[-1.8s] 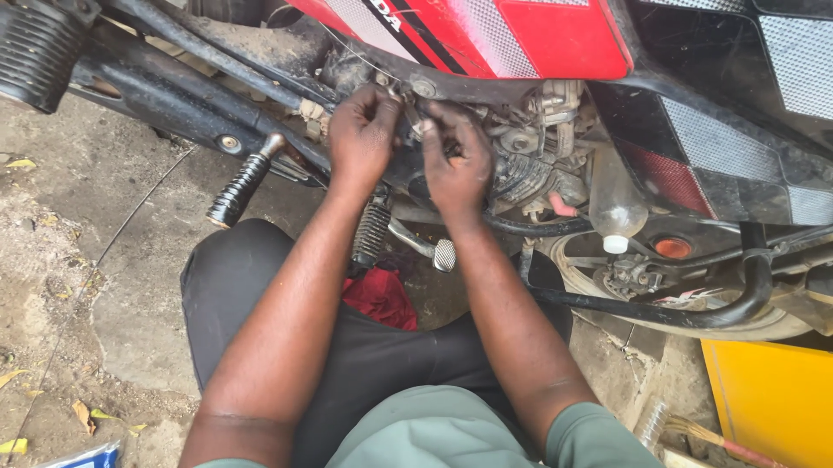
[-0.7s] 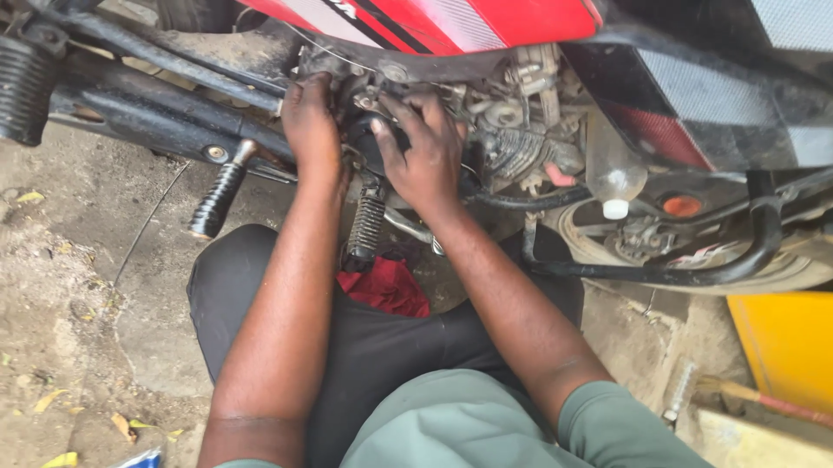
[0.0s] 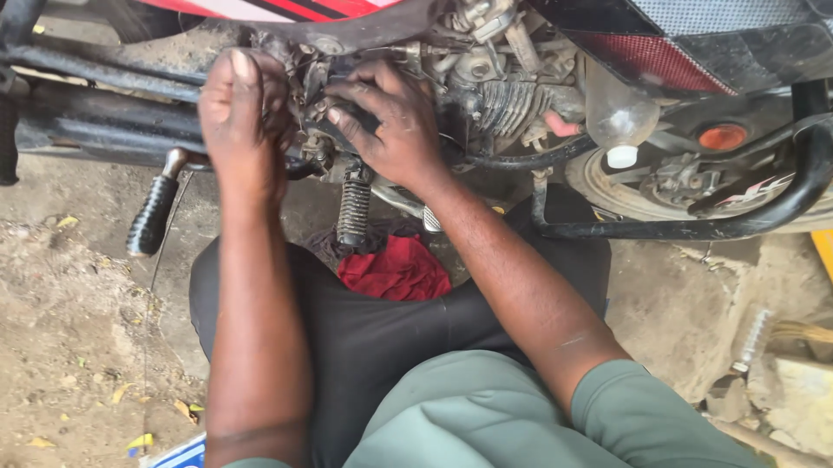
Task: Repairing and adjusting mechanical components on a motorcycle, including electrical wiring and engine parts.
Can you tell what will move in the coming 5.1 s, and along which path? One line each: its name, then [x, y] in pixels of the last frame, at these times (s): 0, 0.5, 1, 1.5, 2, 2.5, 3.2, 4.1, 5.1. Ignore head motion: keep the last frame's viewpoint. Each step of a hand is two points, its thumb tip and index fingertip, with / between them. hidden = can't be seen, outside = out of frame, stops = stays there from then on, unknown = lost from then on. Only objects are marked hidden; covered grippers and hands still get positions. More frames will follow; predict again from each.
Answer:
thin steel control cable: [289, 97] [282, 136] [304, 58] [305, 55] [327, 139] [303, 115] [294, 76] [303, 74] [304, 83]
metal clutch lever arm: [325, 107] [331, 104] [335, 106] [334, 102] [350, 100] [331, 105] [325, 90] stops
left hand: [237, 58]/[274, 80] [295, 79]/[306, 106] [289, 71]/[284, 92] [306, 65]/[303, 85] [316, 115]/[320, 113] [286, 82]/[286, 82] [274, 59]/[278, 59] [286, 55]/[288, 55] [308, 86]/[308, 72]
right hand: [331, 117]/[333, 90] [318, 140]/[334, 92] [318, 123]/[341, 88] [354, 95]/[342, 72] [349, 109]/[345, 87] [331, 124]/[329, 89] [316, 106]/[328, 81] [316, 105]/[329, 82] [314, 106]/[334, 84]

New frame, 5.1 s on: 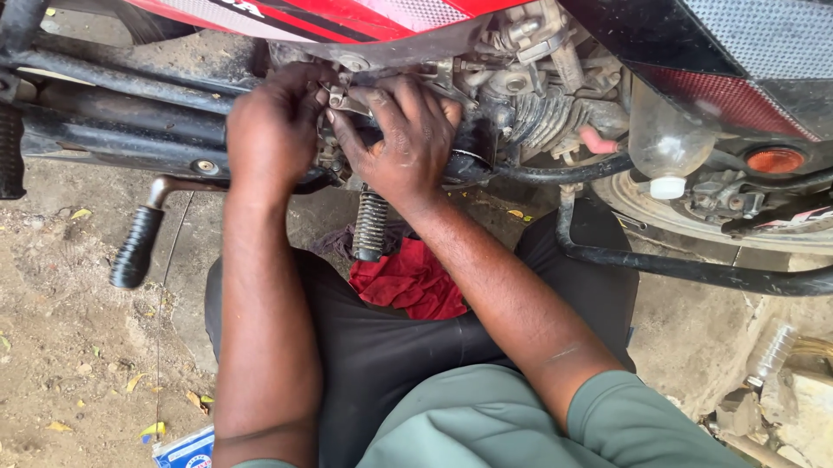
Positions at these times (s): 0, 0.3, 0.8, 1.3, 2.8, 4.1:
left hand: [327, 91]/[327, 75] [327, 97]/[316, 82] [320, 75]/[314, 82] [325, 85]/[319, 87] [325, 55]/[327, 73] [336, 71]/[326, 84]
right hand: [333, 114]/[355, 91] [335, 113]/[359, 92] [339, 113]/[362, 90] [352, 98]/[367, 91] [329, 109]/[334, 71] [350, 126]/[361, 111]

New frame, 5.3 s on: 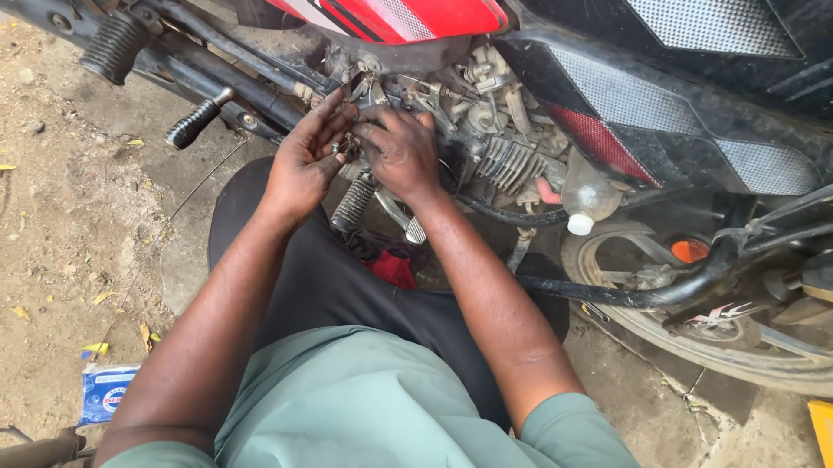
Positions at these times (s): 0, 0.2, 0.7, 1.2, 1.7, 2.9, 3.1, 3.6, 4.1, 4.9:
metal clutch lever arm: [377, 95] [377, 95] [377, 95] [377, 95] hidden [366, 96] [366, 96] [365, 92] stops
small metal cable clamp: [341, 148] [342, 146] [341, 144] [365, 133] [370, 118] [362, 87] [368, 88] [364, 84] [361, 83] [356, 89]
left hand: [343, 162]/[336, 92] [347, 159]/[338, 88] [349, 154]/[336, 87] [365, 139]/[354, 130] [364, 128]/[361, 118] [358, 92]/[352, 72] [365, 94]/[368, 81] [362, 91]/[369, 76] [359, 91]/[358, 90] [364, 77]/[367, 91]
right hand: [366, 142]/[353, 130] [368, 143]/[355, 132] [372, 144]/[358, 133] [369, 138]/[360, 120] [378, 130]/[378, 117] [362, 95]/[369, 83] [359, 94]/[370, 79] [361, 96]/[366, 72] [363, 89]/[369, 85] [361, 92]/[366, 91]

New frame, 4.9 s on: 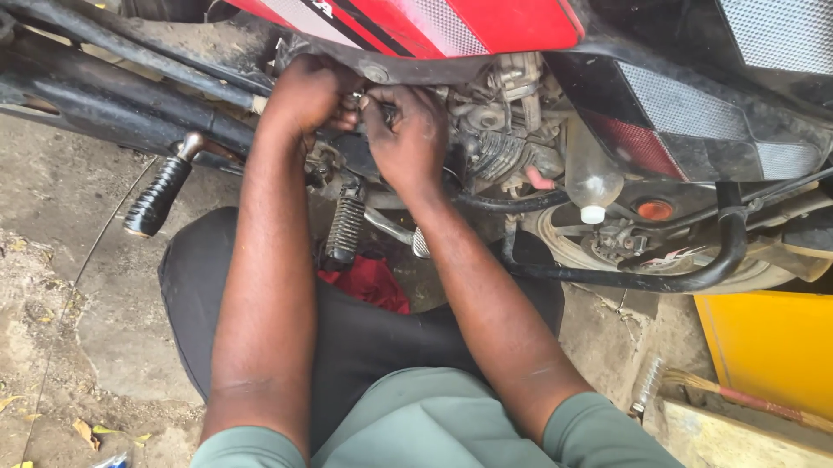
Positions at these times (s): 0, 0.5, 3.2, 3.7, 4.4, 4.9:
right hand: [368, 103]/[374, 99] [366, 100]/[371, 91] [370, 255]/[367, 238] [407, 187]/[412, 180] [392, 122]/[414, 139] [400, 120]/[409, 127]

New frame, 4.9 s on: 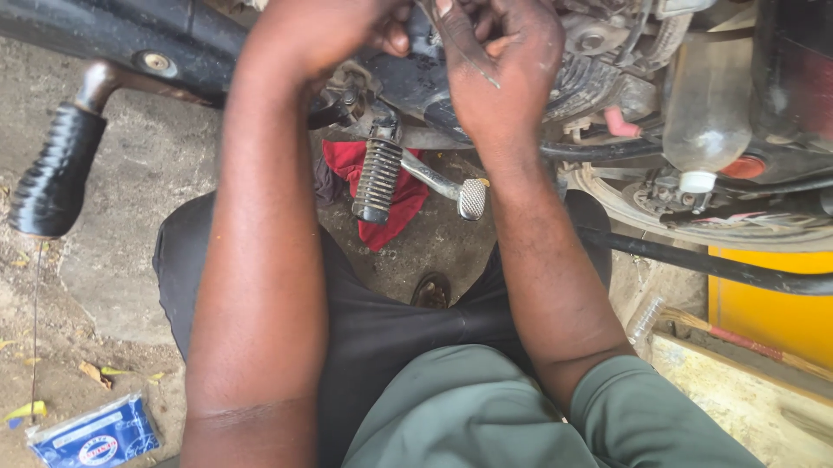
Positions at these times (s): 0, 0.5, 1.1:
left hand: outside/[403, 17] outside/[410, 0] outside

